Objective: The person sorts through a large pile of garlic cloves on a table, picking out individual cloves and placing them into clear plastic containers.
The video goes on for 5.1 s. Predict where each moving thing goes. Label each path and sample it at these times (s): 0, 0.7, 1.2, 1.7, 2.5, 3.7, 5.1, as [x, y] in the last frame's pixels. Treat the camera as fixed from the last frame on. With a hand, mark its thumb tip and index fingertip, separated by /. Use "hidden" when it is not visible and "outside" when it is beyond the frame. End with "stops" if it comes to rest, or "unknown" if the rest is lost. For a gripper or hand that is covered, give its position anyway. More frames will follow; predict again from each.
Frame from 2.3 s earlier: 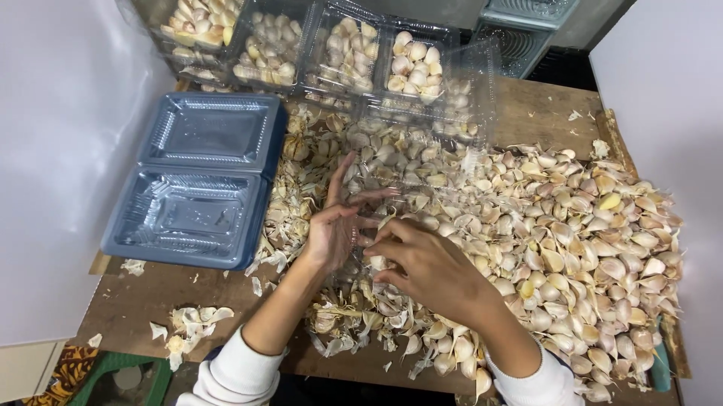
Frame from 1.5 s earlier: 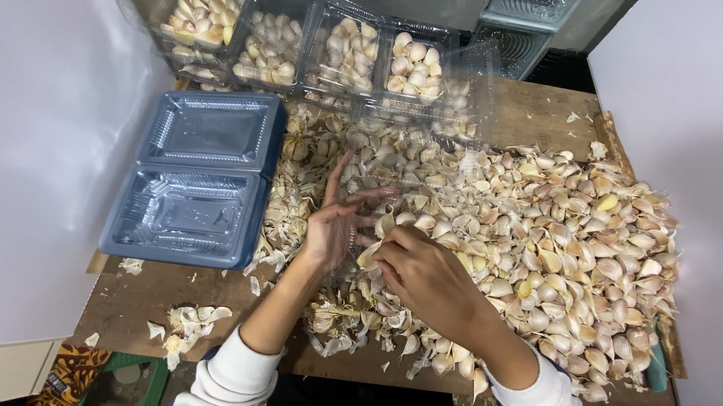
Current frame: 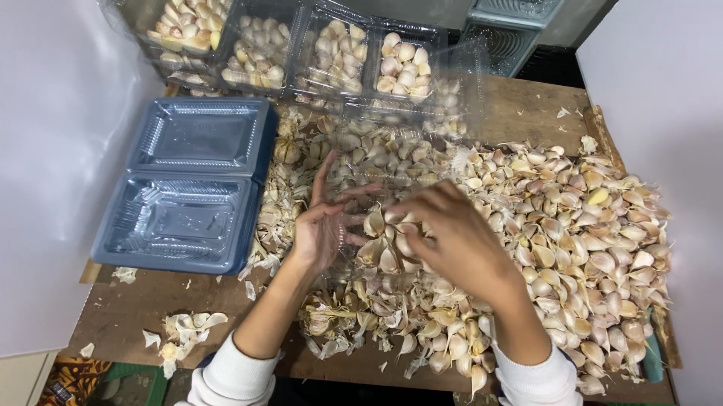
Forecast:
clear plastic clamshell container: [386, 214] [390, 203] [391, 200] [387, 198] [378, 202] stops
left hand: [341, 208]/[333, 152] [313, 189]/[319, 157] [320, 189]/[345, 177] [316, 179]/[362, 189] [319, 176]/[380, 187] [314, 181]/[371, 181] [320, 182]/[376, 188]
right hand: [406, 234]/[394, 216] [445, 193]/[449, 180] [461, 189]/[467, 174] [452, 189]/[453, 175] [364, 246]/[341, 222] [467, 233]/[469, 226] [387, 215]/[378, 200]

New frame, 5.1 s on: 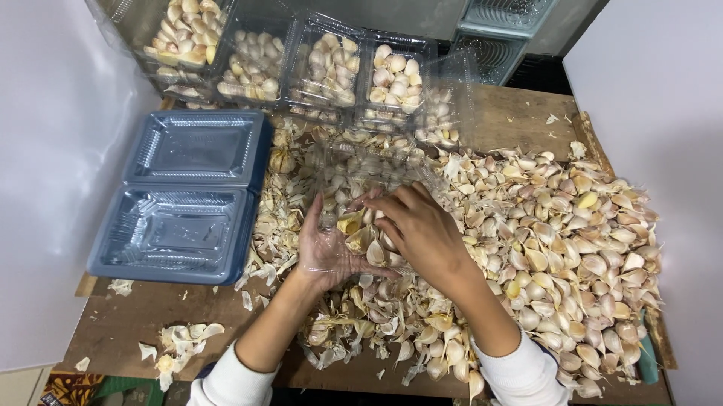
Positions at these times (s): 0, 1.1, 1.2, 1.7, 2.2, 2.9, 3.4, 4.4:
clear plastic clamshell container: [373, 214] [376, 215] [375, 215] [375, 213] [373, 215] [373, 215] [379, 218] [385, 223]
garlic clove: hidden hidden hidden hidden hidden [512, 206] [373, 215] hidden
left hand: [314, 193]/[370, 197] [315, 193]/[380, 196] [315, 193]/[377, 197] [315, 194]/[367, 196] [313, 195]/[366, 199] [315, 194]/[369, 204] [322, 197]/[377, 218] [330, 203]/[368, 209]
right hand: [381, 224]/[372, 210] [537, 230]/[547, 224] [544, 236]/[549, 228] [544, 240]/[540, 230] [545, 239]/[545, 224] [513, 213]/[515, 202] [380, 224]/[377, 210] [532, 226]/[526, 219]

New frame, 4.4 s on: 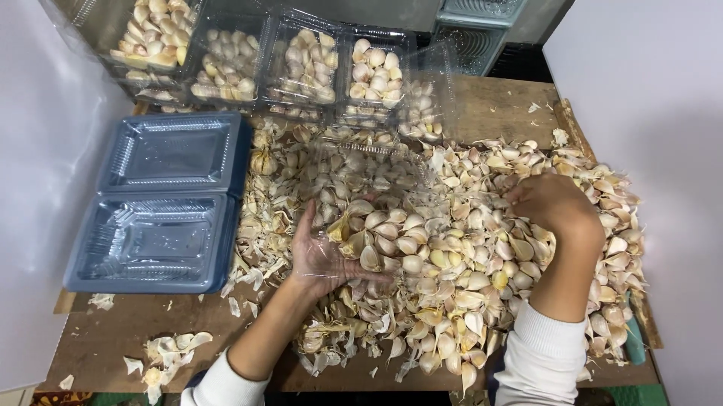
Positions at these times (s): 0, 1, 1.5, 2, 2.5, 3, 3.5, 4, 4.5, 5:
clear plastic clamshell container: [368, 217] [365, 215] [378, 217] [420, 215] [421, 219] [420, 225] stops
garlic clove: hidden hidden [514, 202] [511, 170] [447, 204] hidden hidden hidden hidden hidden
left hand: [310, 199]/[351, 203] [307, 199]/[346, 199] [324, 201]/[334, 205] [342, 193]/[390, 213] [361, 200]/[374, 217] [354, 206]/[386, 223] [362, 199]/[378, 231] [364, 201]/[371, 239] [354, 214]/[380, 235] [354, 213]/[393, 232]
right hand: [515, 212]/[509, 206] [507, 237]/[505, 232] [511, 204]/[516, 211] [502, 177]/[495, 168] [456, 218]/[433, 197] [425, 229]/[389, 208] [452, 218]/[426, 205] [578, 184]/[585, 172] [560, 187]/[568, 182] [551, 182]/[559, 171]

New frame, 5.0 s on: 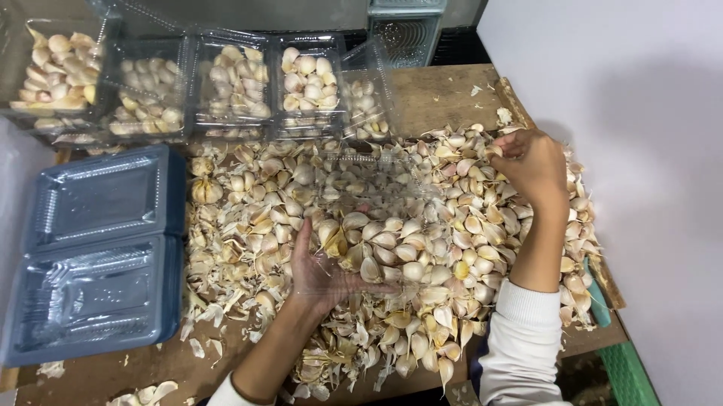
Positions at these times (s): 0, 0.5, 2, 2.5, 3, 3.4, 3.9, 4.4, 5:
garlic clove: [495, 150] [340, 216] [319, 267] [321, 269] hidden hidden hidden hidden hidden
left hand: [300, 226]/[347, 237] [302, 215]/[352, 227] [304, 227]/[351, 231] [300, 226]/[348, 232] [296, 216]/[346, 229] [295, 216]/[341, 229] [292, 225]/[333, 236] [296, 226]/[334, 235] [298, 217]/[359, 212]
right hand: [491, 162]/[497, 150] [348, 224]/[340, 205] [327, 273]/[328, 260] [330, 287]/[324, 273] [383, 221]/[375, 212] [510, 151]/[510, 127] [498, 157]/[501, 147] [493, 157]/[502, 151] [455, 154]/[462, 136]

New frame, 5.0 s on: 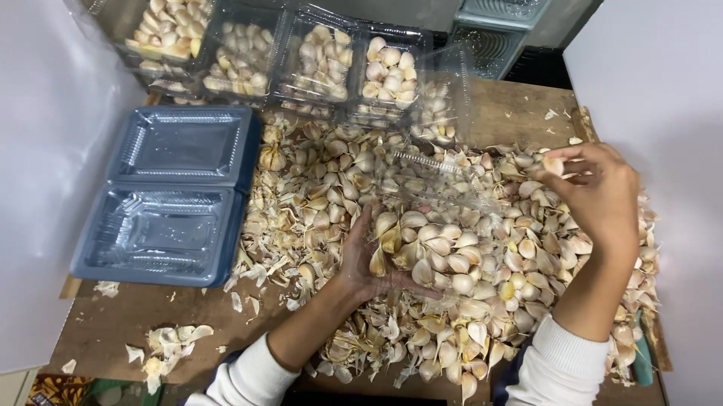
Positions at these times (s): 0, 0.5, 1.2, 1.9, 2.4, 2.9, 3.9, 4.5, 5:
clear plastic clamshell container: [428, 232] [428, 234] [430, 232] [425, 218] [389, 205] [367, 193] [449, 143] [477, 119] [453, 105]
garlic clove: [554, 165] [399, 272] [394, 272] [390, 268] hidden hidden hidden hidden hidden
left hand: [369, 202]/[424, 211] [367, 209]/[405, 234] [363, 203]/[408, 217] [349, 210]/[385, 226] [303, 187]/[362, 182] [287, 171]/[343, 183] [327, 202]/[358, 175] [355, 212]/[378, 196] [364, 216]/[381, 200]
right hand: [537, 174]/[549, 157] [398, 289]/[392, 267] [516, 173]/[513, 190] [537, 144]/[519, 126] [446, 205]/[451, 166] [429, 185]/[424, 183] [487, 132]/[478, 137] [500, 100]/[499, 118] [472, 92]/[491, 85]

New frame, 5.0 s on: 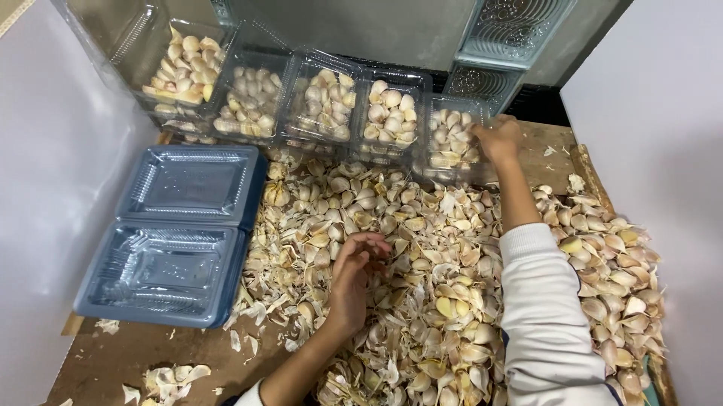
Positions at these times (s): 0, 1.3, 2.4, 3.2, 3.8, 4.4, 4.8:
left hand: [365, 256]/[381, 239] [338, 239]/[342, 222] [223, 237]/[214, 225] [221, 231]/[218, 226] [235, 221]/[222, 223] [228, 219]/[219, 222] [227, 223]/[220, 219]
right hand: [472, 129]/[490, 122] [491, 159]/[512, 142] [283, 261]/[237, 226] [283, 257]/[237, 228] stops

